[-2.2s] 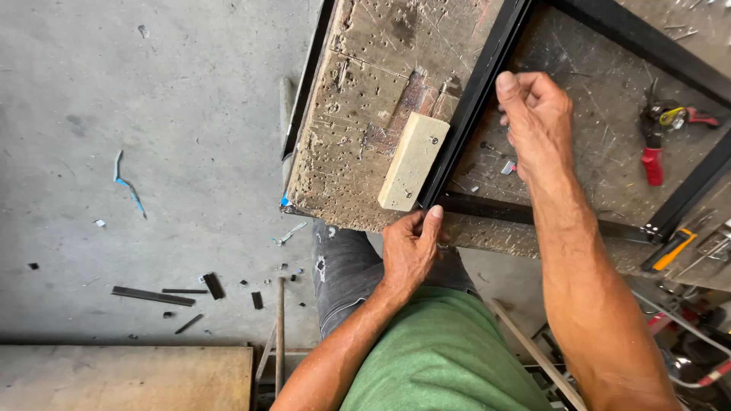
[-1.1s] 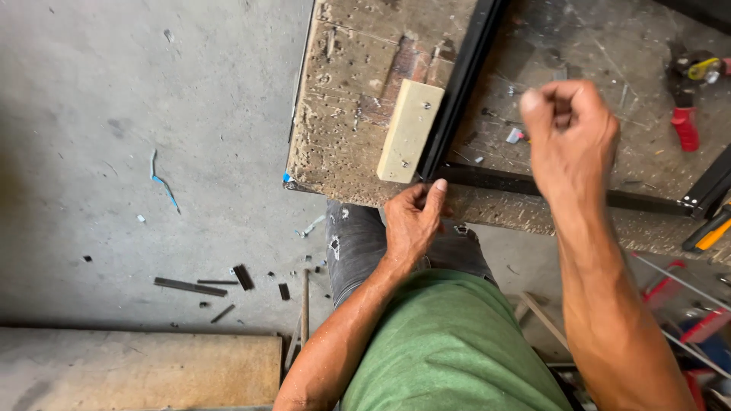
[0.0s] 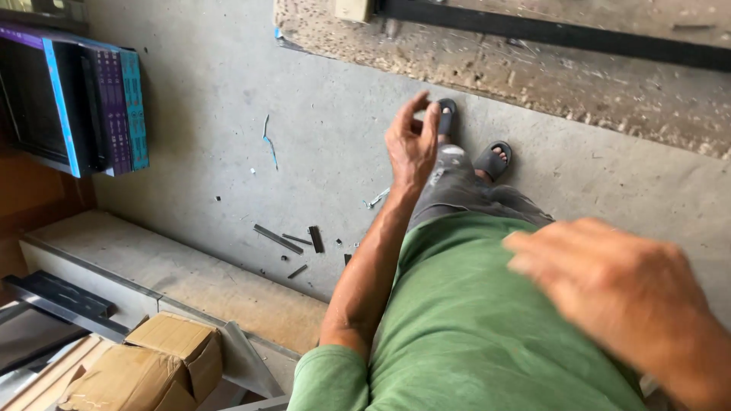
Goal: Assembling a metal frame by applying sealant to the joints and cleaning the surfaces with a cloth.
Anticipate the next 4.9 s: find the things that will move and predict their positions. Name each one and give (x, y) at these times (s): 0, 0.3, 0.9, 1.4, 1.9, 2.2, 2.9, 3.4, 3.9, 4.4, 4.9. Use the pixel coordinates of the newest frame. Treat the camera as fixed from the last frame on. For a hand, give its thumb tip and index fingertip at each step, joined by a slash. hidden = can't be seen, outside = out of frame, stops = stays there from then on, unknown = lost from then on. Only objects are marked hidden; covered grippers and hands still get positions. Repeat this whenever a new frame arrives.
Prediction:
left hand: (434, 109)/(426, 91) (389, 52)/(368, 32) (393, 44)/(357, 22) (396, 40)/(357, 13) (396, 40)/(361, 14) stops
right hand: (526, 267)/(510, 245) (540, 146)/(537, 142) (419, 18)/(419, 12) outside outside outside outside outside outside outside outside

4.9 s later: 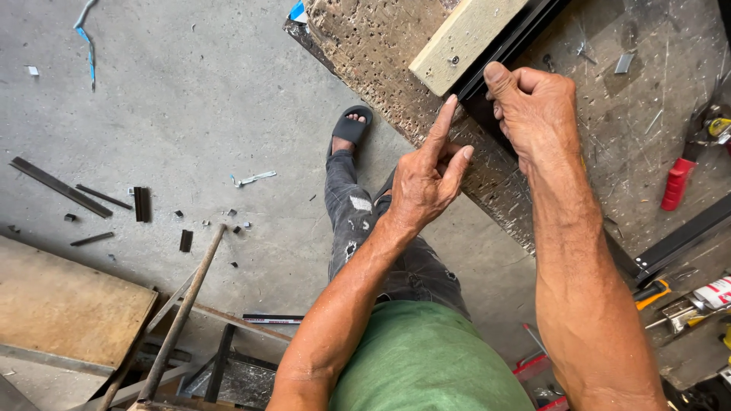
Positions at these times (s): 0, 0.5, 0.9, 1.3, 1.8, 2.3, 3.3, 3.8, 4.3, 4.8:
thin black strip: hidden hidden hidden hidden hidden hidden outside outside (706, 257) (707, 242)
left hand: (466, 154)/(451, 101) (460, 159)/(437, 109) (430, 238)/(420, 215) (567, 294)/(577, 265) (584, 302)/(579, 284) (723, 286)/(710, 270) outside/(723, 263) outside (706, 263)/(693, 248) (717, 246)/(697, 228)
right hand: (489, 61)/(492, 101) (528, 89)/(502, 120) (573, 286)/(565, 285) (600, 359)/(596, 355) (638, 361)/(633, 356) (706, 342)/(699, 344) outside outside (723, 338)/(725, 330) (724, 339)/(724, 329)

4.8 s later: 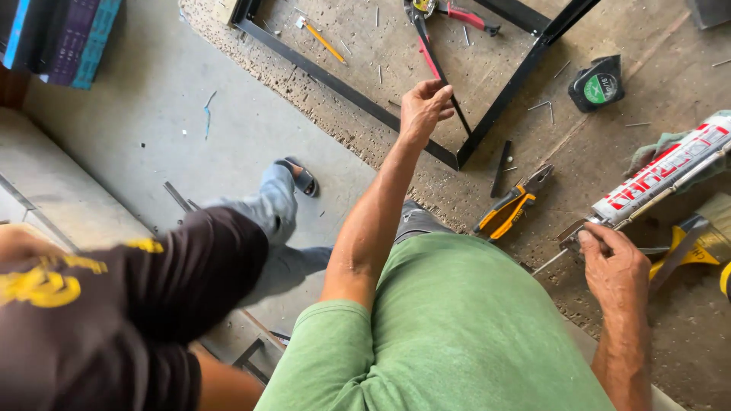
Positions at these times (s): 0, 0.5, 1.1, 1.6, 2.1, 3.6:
thin black strip: (447, 89) (455, 74) (436, 119) (488, 125) (555, 155) (579, 103)
caulking gun with red and white sealant tube: (649, 183) (649, 183) (649, 183) (649, 183) (648, 178) (659, 271)
left hand: (449, 88)/(446, 84) (459, 74)/(453, 73) (435, 124)/(429, 123) (468, 127)/(470, 122) (533, 156)/(525, 152) (646, 142)/(650, 147)
right hand: (585, 236)/(587, 226) (591, 236)/(592, 227) (634, 233)/(634, 224) (652, 270)/(676, 261) (603, 209)/(666, 212) (685, 328)/(653, 300)

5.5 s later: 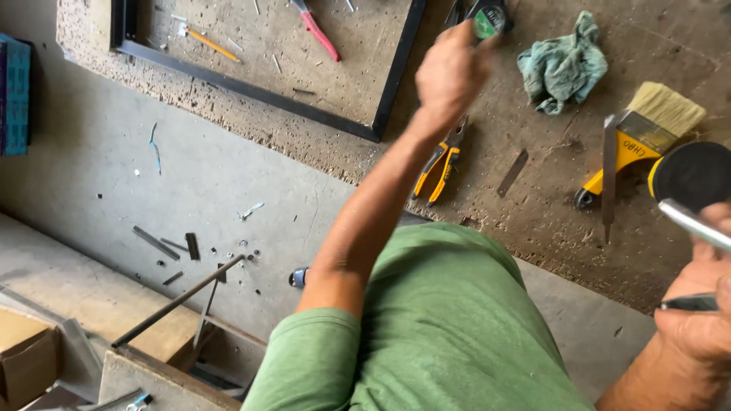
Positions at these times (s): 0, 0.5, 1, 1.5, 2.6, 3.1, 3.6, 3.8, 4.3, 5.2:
thin black strip: (450, 23) (442, 70) (394, 78) (375, 80) (322, 89) (324, 87) stops
caulking gun with red and white sealant tube: (702, 234) (677, 114) (598, 37) (539, 118) (422, 56) (410, 39) (408, 35) (409, 36) (411, 44) (413, 53)
left hand: (500, 48)/(486, 43) (450, 70)/(440, 75) (405, 74)/(404, 77) (382, 90)/(385, 80) (335, 86)/(346, 80) (341, 85)/(353, 79) (340, 83)/(351, 77) stops
right hand: (725, 281)/(718, 255) (671, 286)/(682, 254) (638, 256)/(632, 239) (560, 269)/(564, 247) (481, 218)/(478, 197) (470, 195)/(468, 174) (469, 187)/(469, 166) (470, 187)/(472, 167) (477, 191)/(473, 172) (487, 198)/(480, 178)

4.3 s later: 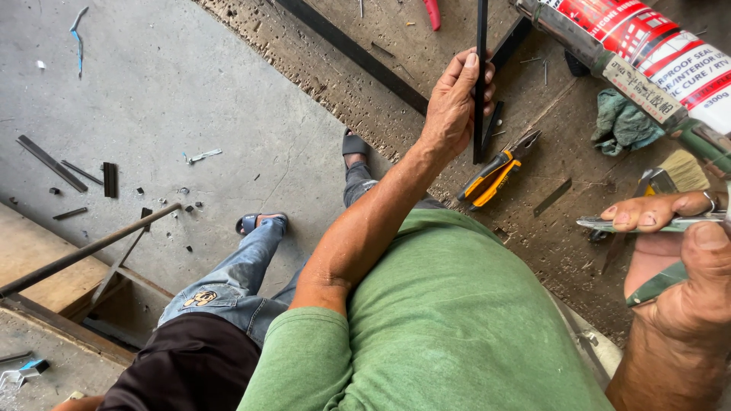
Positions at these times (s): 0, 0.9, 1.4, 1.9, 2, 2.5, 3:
thin black strip: (480, 57) (478, 56) (472, 52) (470, 49) (469, 46) (468, 39) (469, 35)
caulking gun with red and white sealant tube: (651, 53) (634, 62) (623, 67) (617, 70) stops
left hand: (476, 59)/(489, 56) (472, 54)/(487, 49) (466, 47)/(481, 44) (462, 42)/(478, 37) (461, 39)/(477, 34) (459, 25)/(475, 19) (461, 12)/(466, 18)
right hand: (704, 232)/(679, 208) (697, 240)/(671, 214) (690, 243)/(666, 218) (689, 245)/(664, 219) (689, 246)/(664, 220) (691, 248)/(667, 224) (696, 250)/(670, 223)

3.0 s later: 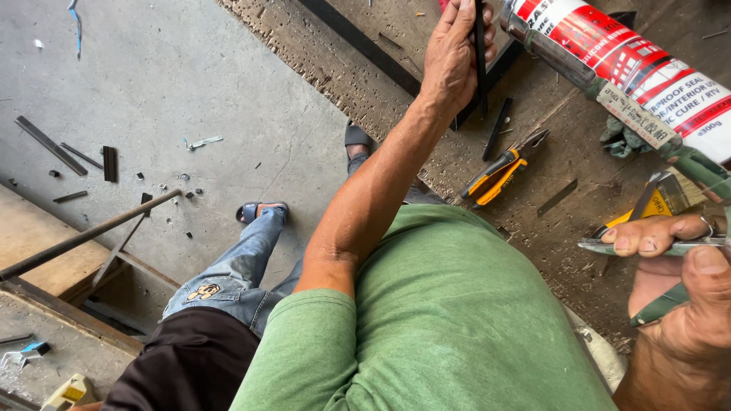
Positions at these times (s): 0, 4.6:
caulking gun with red and white sealant tube: (634, 73) (642, 132)
left hand: outside/(477, 6) outside
right hand: (703, 258)/(679, 229) outside/(708, 283)

